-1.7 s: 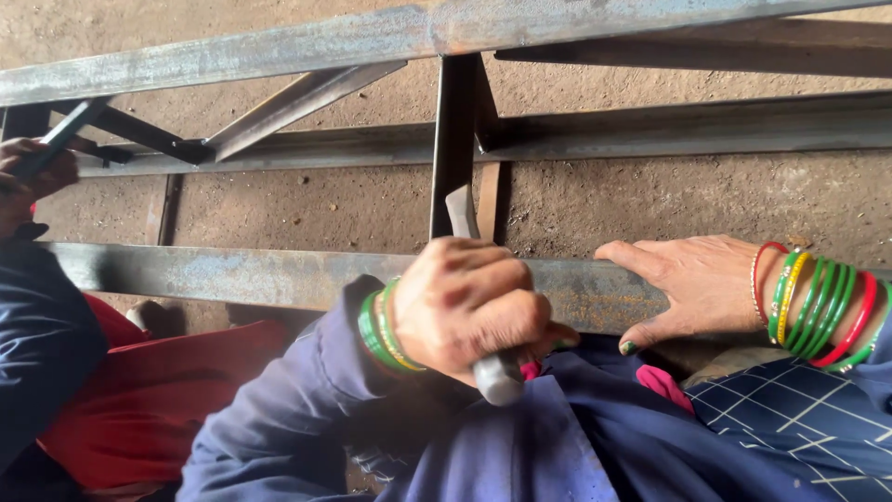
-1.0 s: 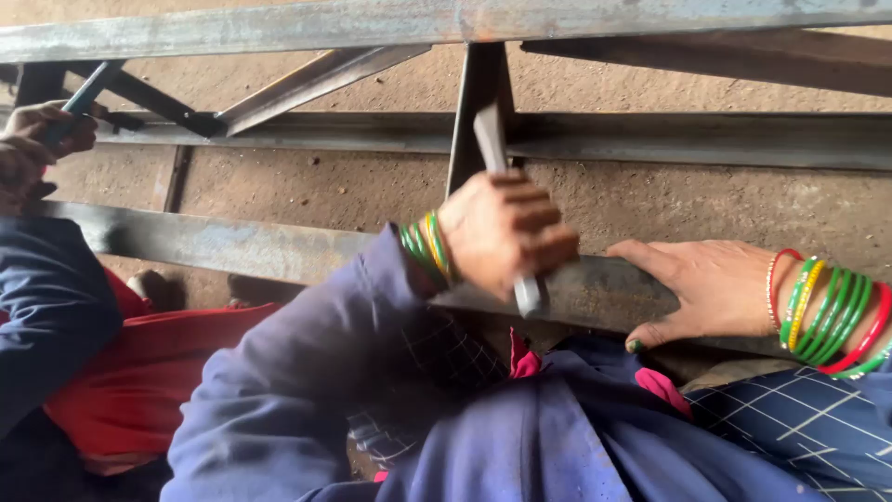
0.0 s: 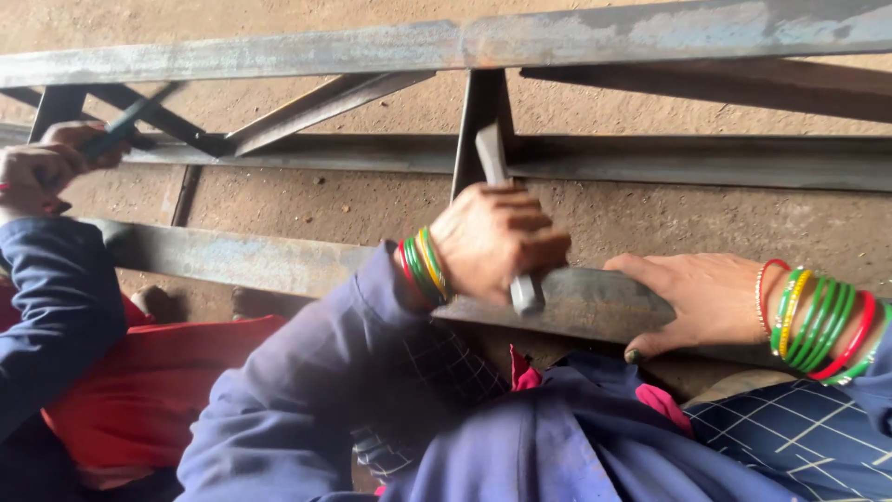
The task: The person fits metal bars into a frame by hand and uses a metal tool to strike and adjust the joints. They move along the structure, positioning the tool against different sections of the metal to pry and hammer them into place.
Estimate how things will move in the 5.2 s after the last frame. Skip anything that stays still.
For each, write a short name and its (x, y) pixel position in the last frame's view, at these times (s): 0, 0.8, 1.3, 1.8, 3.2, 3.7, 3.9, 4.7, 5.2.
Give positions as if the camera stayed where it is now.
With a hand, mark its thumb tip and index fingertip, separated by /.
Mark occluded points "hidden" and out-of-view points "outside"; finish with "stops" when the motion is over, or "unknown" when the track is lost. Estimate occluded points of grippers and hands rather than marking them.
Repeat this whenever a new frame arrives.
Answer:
steel chisel: (507, 216) (445, 135) (444, 114) (430, 108) (436, 144) (449, 144) (439, 139) (397, 172) (481, 162)
left hand: (547, 269)/(555, 237) (459, 29)/(460, 58) (438, 7)/(448, 40) (406, 2)/(415, 35) (436, 61)/(431, 62) (468, 62)/(453, 58) (449, 40)/(440, 50) (458, 145)/(433, 132) (517, 226)/(521, 206)

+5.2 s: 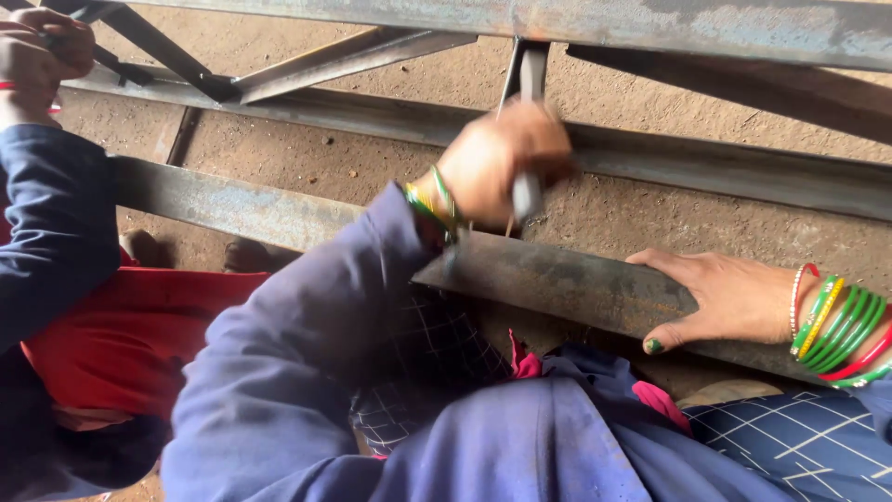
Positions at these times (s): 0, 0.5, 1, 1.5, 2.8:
steel chisel: (530, 139) (542, 143) (549, 163) (542, 167) (506, 139)
left hand: (555, 213)/(564, 193) (577, 205)/(576, 181) (575, 214)/(583, 191) (568, 211)/(574, 184) (534, 182)/(527, 166)
right hand: (643, 349)/(623, 262) (655, 369)/(633, 285) (654, 364)/(638, 278) (662, 368)/(644, 279) (637, 350)/(617, 267)

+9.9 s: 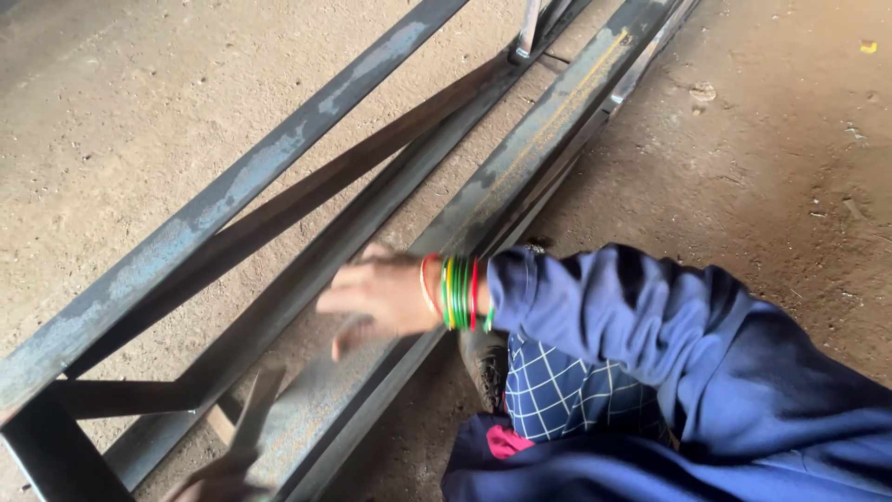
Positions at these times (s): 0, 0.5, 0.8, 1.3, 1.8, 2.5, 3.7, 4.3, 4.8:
right hand: (340, 359)/(325, 308) outside/(263, 484) outside/(231, 498) outside (321, 475)/(223, 491) (316, 484)/(218, 500) (304, 447)/(223, 464) (314, 479)/(222, 482) (311, 485)/(219, 484)

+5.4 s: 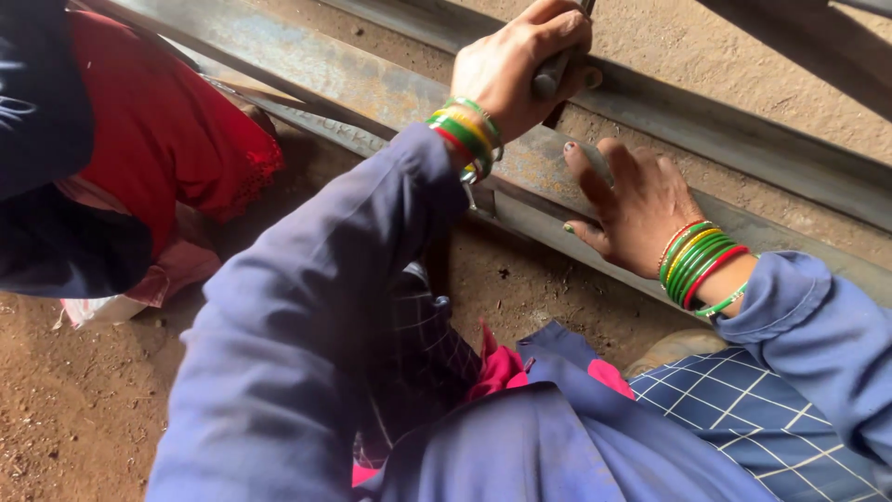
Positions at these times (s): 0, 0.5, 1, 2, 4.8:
steel chisel: (566, 42) (554, 42) (502, 117) (341, 188) (363, 165)
left hand: (597, 80)/(576, 56) (579, 94)/(563, 76) (541, 122)/(509, 106) (399, 155)/(367, 183) (390, 196)/(390, 184)

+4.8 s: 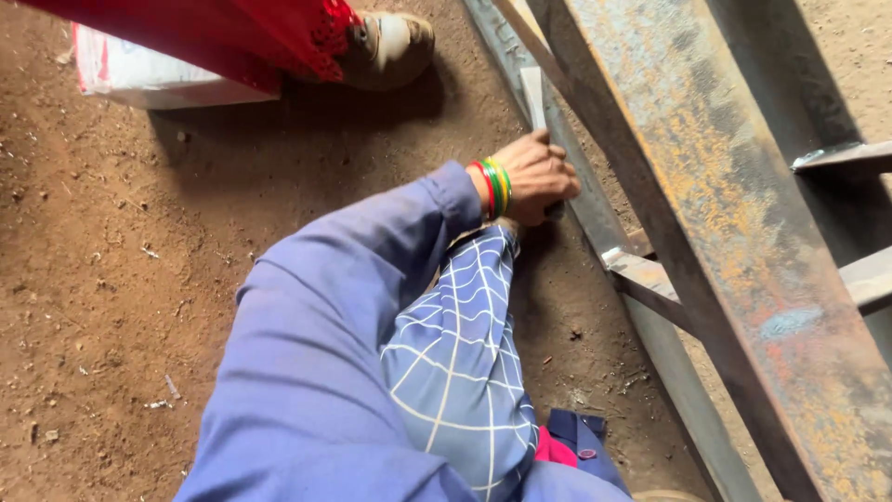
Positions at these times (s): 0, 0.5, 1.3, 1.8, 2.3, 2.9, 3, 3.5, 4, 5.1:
steel chisel: (544, 142) (503, 84) (530, 129) (557, 209) (567, 220) (540, 183) (523, 151) (551, 169) (535, 141) (518, 119)
left hand: (539, 202)/(551, 190) (527, 122)/(526, 118) (570, 187)/(566, 184) (567, 247)/(589, 234) (588, 265)/(613, 249) (553, 164)/(561, 154) (522, 110)/(531, 100) (552, 112)/(556, 111) (521, 71)/(519, 92) (486, 58)/(483, 69)

